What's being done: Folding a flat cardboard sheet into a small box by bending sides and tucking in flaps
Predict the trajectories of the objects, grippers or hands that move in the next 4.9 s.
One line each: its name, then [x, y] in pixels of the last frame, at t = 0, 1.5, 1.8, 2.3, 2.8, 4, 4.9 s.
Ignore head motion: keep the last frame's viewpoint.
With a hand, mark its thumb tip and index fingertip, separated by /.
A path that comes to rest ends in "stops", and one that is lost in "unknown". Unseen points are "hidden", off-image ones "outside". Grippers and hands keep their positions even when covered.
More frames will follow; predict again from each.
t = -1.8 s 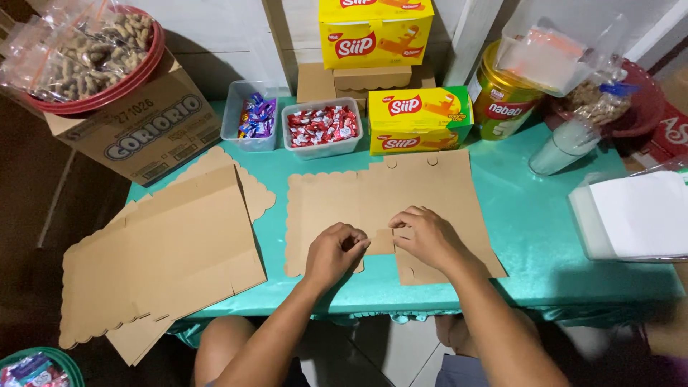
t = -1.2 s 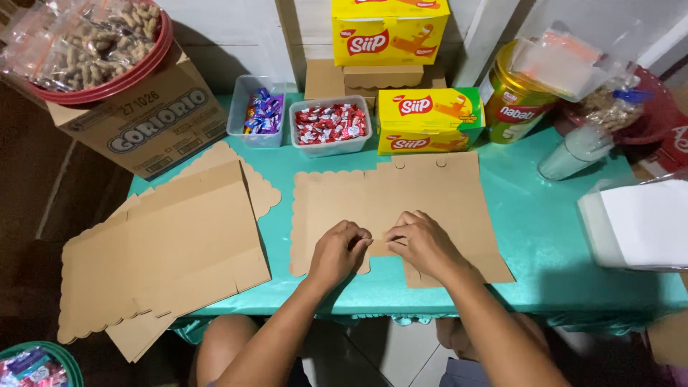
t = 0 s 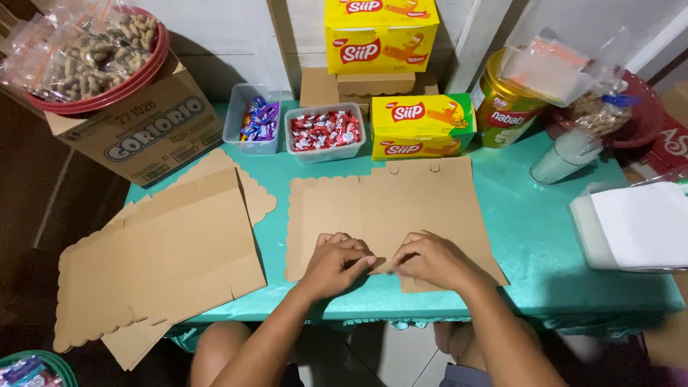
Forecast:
left hand: [375, 262]/[373, 270] [398, 239]/[395, 241] [400, 237]/[394, 229] [394, 238]/[394, 228] [392, 239]/[393, 230] [415, 264]/[411, 271] [461, 270]/[463, 255]
right hand: [401, 274]/[398, 266] [459, 234]/[458, 243] [452, 244]/[454, 236] [445, 243]/[445, 243] [405, 245]/[405, 246] [456, 277]/[451, 267] [499, 279]/[495, 273]

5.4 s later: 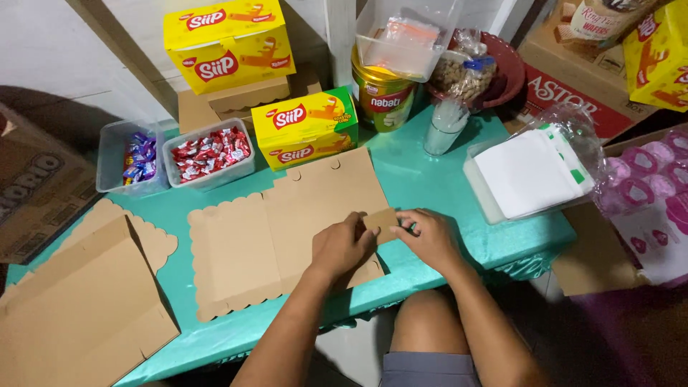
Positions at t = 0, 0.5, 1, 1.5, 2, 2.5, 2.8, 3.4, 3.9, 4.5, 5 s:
brown scalloped cardboard box sheet: [295, 235] [292, 236] [292, 235] [292, 236] [294, 238] [292, 239] [290, 240] [288, 264] [285, 288] [280, 279] [284, 273]
left hand: [370, 234]/[364, 223] [365, 233]/[357, 216] [360, 231]/[355, 215] [371, 247]/[372, 243] [376, 259]/[379, 256] [354, 260]/[360, 254] [276, 281]/[263, 262] [229, 268]/[221, 245] [252, 256]/[232, 232] [241, 230]/[241, 216] [228, 202]/[232, 196]
right hand: [395, 231]/[397, 219] [399, 229]/[398, 227] [372, 239]/[370, 237] [391, 238]/[390, 231] [396, 277]/[393, 259] [375, 250]/[375, 241] [329, 236]/[312, 210] [307, 289]/[308, 235] [305, 325]/[317, 276] [280, 235]/[275, 224] [266, 195]/[261, 186]

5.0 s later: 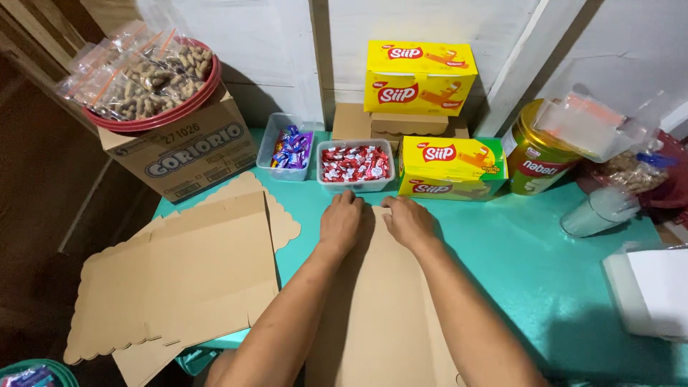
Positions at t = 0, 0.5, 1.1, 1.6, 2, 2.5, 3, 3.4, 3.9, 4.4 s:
brown scalloped cardboard box sheet: [384, 298] [386, 305] [383, 305] [384, 307] [384, 312] [388, 307] [385, 308] [384, 306] [381, 301] [384, 307]
left hand: [354, 212]/[358, 207] [364, 228]/[365, 227] [361, 235]/[367, 227] [361, 234]/[366, 228] [365, 243]/[369, 233] [330, 238]/[339, 229] [333, 236]/[325, 208] [335, 235]/[325, 209] [337, 249]/[320, 229] [331, 240]/[326, 225]
right hand: [389, 217]/[385, 207] [388, 226]/[387, 228] [385, 228]/[382, 227] [412, 214]/[408, 216] [379, 238]/[379, 241] [421, 236]/[418, 232] [421, 237]/[432, 208] [417, 239]/[433, 213] [365, 221]/[358, 201] [346, 225]/[340, 228]

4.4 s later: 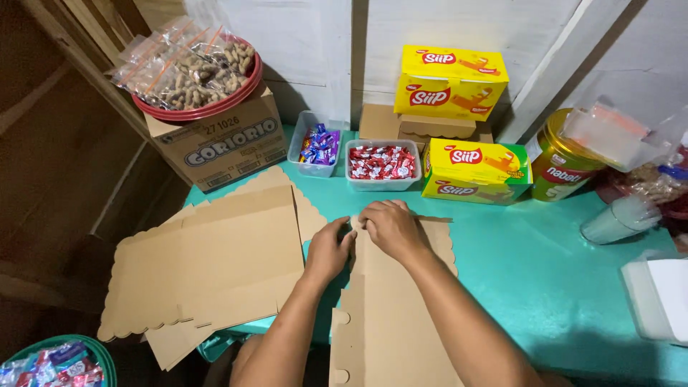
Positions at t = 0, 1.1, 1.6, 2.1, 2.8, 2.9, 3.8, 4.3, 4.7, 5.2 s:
brown scalloped cardboard box sheet: [403, 303] [406, 313] [406, 312] [405, 312] [409, 312] [409, 313] [412, 316] [413, 316] [417, 309] [419, 305]
left hand: [353, 235]/[349, 222] [387, 252]/[387, 247] [385, 249]/[386, 250] [390, 253]/[390, 253] [389, 255]/[388, 254] [390, 256]/[390, 256] [396, 261]/[393, 254] [391, 253]/[393, 251] [369, 241]/[371, 239] [352, 234]/[353, 235]
right hand: [369, 222]/[363, 225] [406, 254]/[411, 249] [397, 257]/[396, 253] [398, 257]/[397, 254] [397, 258]/[398, 252] [396, 259]/[398, 251] [402, 256]/[395, 246] [400, 254]/[403, 249] [444, 241]/[468, 229] [459, 239]/[456, 233]

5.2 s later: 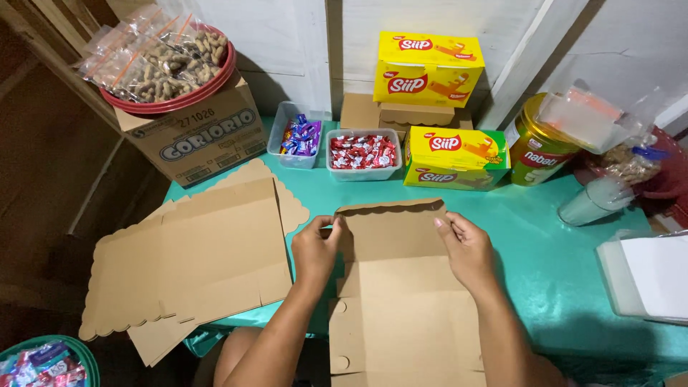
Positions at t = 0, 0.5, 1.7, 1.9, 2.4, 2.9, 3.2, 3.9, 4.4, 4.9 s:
brown scalloped cardboard box sheet: [404, 290] [411, 293] [410, 298] [417, 300] stops
left hand: [336, 223]/[337, 224] [339, 223]/[346, 223] [378, 225]/[383, 228] [381, 229]/[381, 232] [393, 243]/[390, 244] [398, 252]/[396, 251] [397, 252]/[394, 252] [388, 247]/[390, 242] [391, 249]/[392, 246] [390, 252]/[390, 248]
right hand: [442, 224]/[439, 217] [429, 225]/[422, 211] [429, 238]/[421, 218] [435, 234]/[428, 217] [419, 244]/[414, 226] [411, 246]/[413, 237] [412, 248]/[411, 239] [408, 249]/[406, 234] [410, 249]/[410, 237] [409, 250]/[409, 242]

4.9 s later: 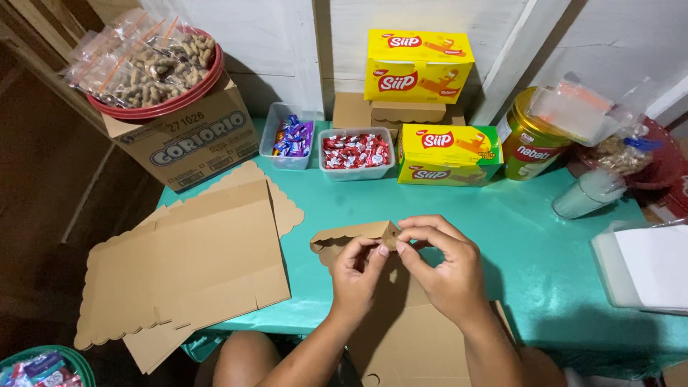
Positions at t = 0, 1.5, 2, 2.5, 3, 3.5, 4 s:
brown scalloped cardboard box sheet: [411, 303] [407, 305] [407, 306] [405, 311] [401, 310] [399, 307] [396, 274]
left hand: [384, 252]/[383, 248] [381, 248]/[386, 242] [377, 244]/[381, 242] [380, 245]/[381, 240] [377, 240]/[385, 231] [379, 242]/[379, 237] [329, 222]/[311, 205]
right hand: [401, 250]/[401, 241] [394, 253]/[394, 243] [390, 256]/[392, 245] [393, 256]/[393, 245] [395, 256]/[395, 246] [393, 257]/[392, 251] [439, 216]/[451, 205]

